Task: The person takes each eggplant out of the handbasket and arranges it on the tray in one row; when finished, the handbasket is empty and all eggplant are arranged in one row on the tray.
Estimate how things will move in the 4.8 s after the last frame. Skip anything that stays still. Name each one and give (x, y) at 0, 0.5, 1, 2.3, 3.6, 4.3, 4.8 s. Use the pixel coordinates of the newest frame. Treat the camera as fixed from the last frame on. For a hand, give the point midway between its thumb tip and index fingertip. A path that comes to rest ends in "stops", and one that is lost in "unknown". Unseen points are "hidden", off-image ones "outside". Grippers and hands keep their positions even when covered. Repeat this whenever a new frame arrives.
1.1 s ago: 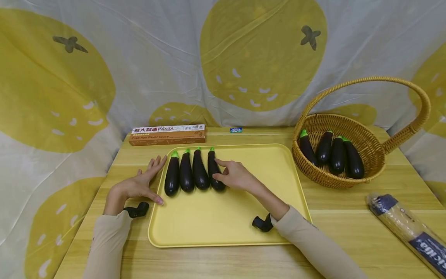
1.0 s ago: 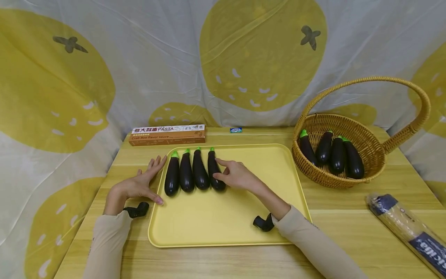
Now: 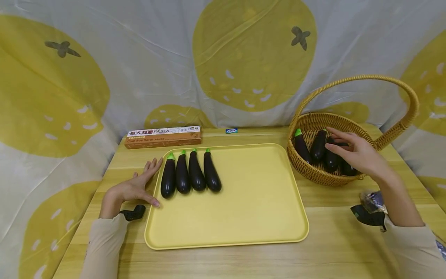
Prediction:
dark purple eggplant: (348, 166) (346, 158) (345, 159) (344, 158) (344, 147) (313, 169) (259, 175)
right hand: (322, 136) (341, 142) (342, 147) (337, 143) (340, 136) (308, 157) (251, 166)

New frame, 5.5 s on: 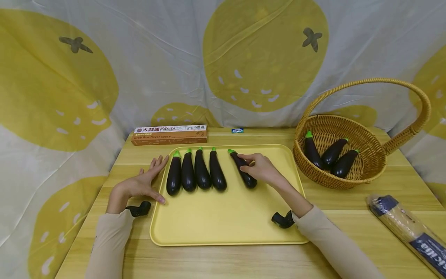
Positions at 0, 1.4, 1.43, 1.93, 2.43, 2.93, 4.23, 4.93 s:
dark purple eggplant: (243, 170) (241, 169) (241, 169) (238, 169) stops
right hand: (234, 161) (233, 164) (233, 164) (231, 164) (230, 165) (230, 167) (231, 164) (326, 140)

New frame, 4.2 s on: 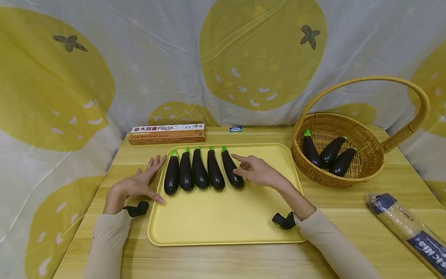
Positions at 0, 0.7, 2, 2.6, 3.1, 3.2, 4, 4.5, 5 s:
dark purple eggplant: (342, 162) (342, 162) (341, 159) (340, 158) (338, 147) (338, 151) (269, 170) (251, 166) (250, 168)
right hand: (229, 163) (324, 139) (341, 147) (337, 146) (333, 141) (334, 145) (262, 166) (244, 163) (244, 164)

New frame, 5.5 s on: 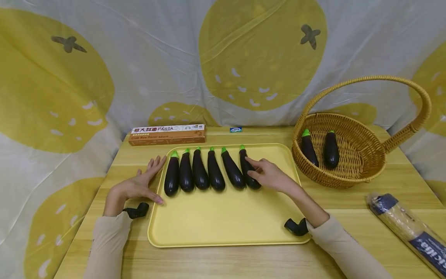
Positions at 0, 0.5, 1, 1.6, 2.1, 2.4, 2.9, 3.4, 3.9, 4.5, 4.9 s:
dark purple eggplant: (331, 150) (331, 150) (331, 150) (331, 150) (331, 150) (331, 150) (330, 149) (328, 153) (333, 152) (283, 172) (262, 167)
right hand: (242, 165) (240, 168) (241, 166) (266, 156) (325, 139) (331, 142) (328, 145) (325, 149) (330, 148) (280, 171) (257, 165)

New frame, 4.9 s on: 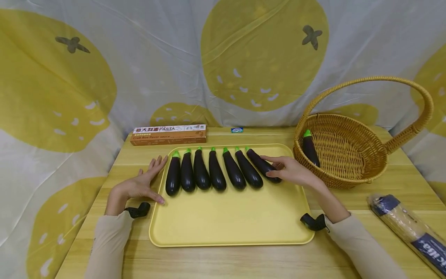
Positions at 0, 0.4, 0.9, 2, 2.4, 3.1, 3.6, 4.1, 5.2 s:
dark purple eggplant: (310, 150) (310, 150) (310, 150) (310, 150) (310, 150) (310, 150) (318, 155) (323, 158) (293, 168)
right hand: (259, 165) (257, 165) (257, 166) (301, 147) (313, 148) (310, 153) (314, 153) (319, 156) (292, 168)

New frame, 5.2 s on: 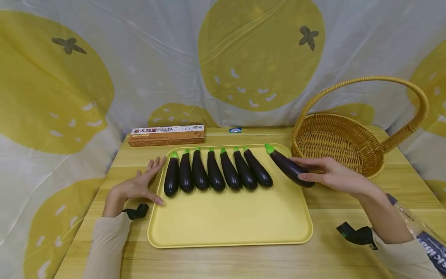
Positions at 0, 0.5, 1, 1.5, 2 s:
dark purple eggplant: (291, 167) (272, 164) stops
right hand: (290, 167) (270, 164) stops

